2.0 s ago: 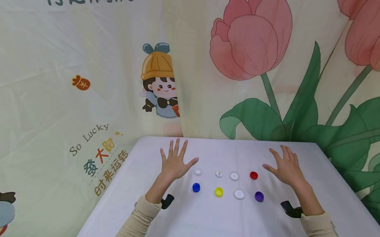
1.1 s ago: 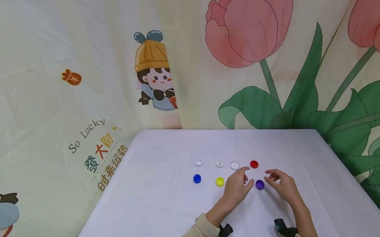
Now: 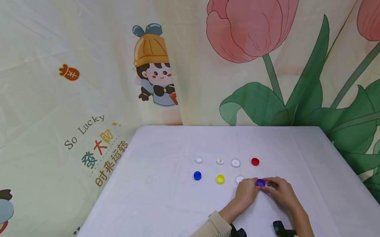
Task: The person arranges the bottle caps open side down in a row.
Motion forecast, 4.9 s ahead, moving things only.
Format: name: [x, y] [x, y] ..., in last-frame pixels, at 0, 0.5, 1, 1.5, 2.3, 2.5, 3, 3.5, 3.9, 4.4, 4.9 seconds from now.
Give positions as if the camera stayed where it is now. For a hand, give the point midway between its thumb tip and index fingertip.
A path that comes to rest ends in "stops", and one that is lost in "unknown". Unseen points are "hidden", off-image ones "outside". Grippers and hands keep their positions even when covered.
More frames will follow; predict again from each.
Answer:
purple bottle cap: [261, 182] [260, 182] [260, 179] [257, 170] [249, 168] stops
left hand: [248, 183] [248, 181] [248, 178] [245, 170] [236, 167] [234, 164] [234, 169] stops
right hand: [251, 182] [251, 182] [249, 178] [247, 169] [241, 168] [241, 169] [238, 169] [238, 169] [239, 171] [242, 171] [242, 172]

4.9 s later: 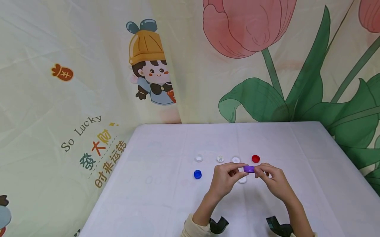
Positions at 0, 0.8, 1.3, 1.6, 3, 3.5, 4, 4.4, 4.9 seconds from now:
purple bottle cap: [249, 169] [250, 170] [251, 170] [251, 169] [260, 168] [261, 174] stops
left hand: [236, 169] [238, 170] [239, 170] [237, 169] [247, 168] [248, 173] [246, 174] [246, 175] [241, 170]
right hand: [242, 171] [241, 170] [241, 169] [241, 168] [252, 168] [251, 173] [250, 175] [249, 176] [247, 172]

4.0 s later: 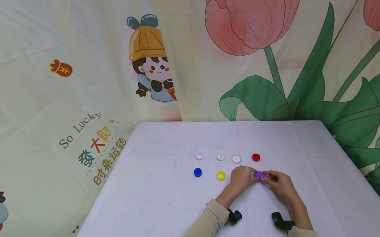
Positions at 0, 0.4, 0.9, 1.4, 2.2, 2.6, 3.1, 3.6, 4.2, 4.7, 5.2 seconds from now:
large white bottle cap: [243, 178] [243, 178] [243, 178] [243, 178] [241, 176] [242, 173] [243, 165] stops
left hand: [247, 173] [247, 173] [241, 168] [229, 168] [229, 174] [230, 171] [231, 164] [230, 163] [230, 164] stops
right hand: [250, 173] [250, 174] [247, 171] [239, 171] [233, 175] [234, 172] [236, 165] [237, 164] [238, 165] stops

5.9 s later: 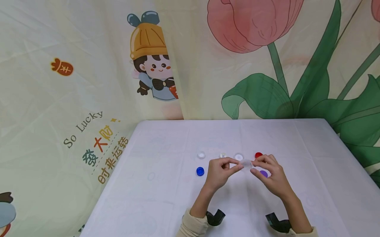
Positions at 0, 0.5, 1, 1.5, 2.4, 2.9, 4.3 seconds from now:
large white bottle cap: [246, 164] [246, 168] [246, 169] [246, 168] [245, 164] [244, 172] hidden
left hand: [230, 164] [230, 168] [231, 169] [231, 168] [232, 164] [231, 171] [217, 164]
right hand: [239, 166] [239, 170] [238, 170] [237, 168] [238, 164] [235, 172] [226, 168]

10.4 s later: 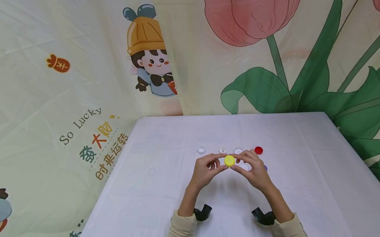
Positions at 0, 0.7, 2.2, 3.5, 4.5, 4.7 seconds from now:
yellow bottle cap: [229, 161] [224, 157] [222, 168] stops
blue bottle cap: hidden hidden [201, 165] [201, 165] [218, 156] [220, 157]
left hand: [216, 161] [212, 157] [200, 159] [190, 164] [206, 156] [207, 157]
right hand: [221, 161] [215, 158] [211, 164] [193, 164] [210, 157] [212, 157]

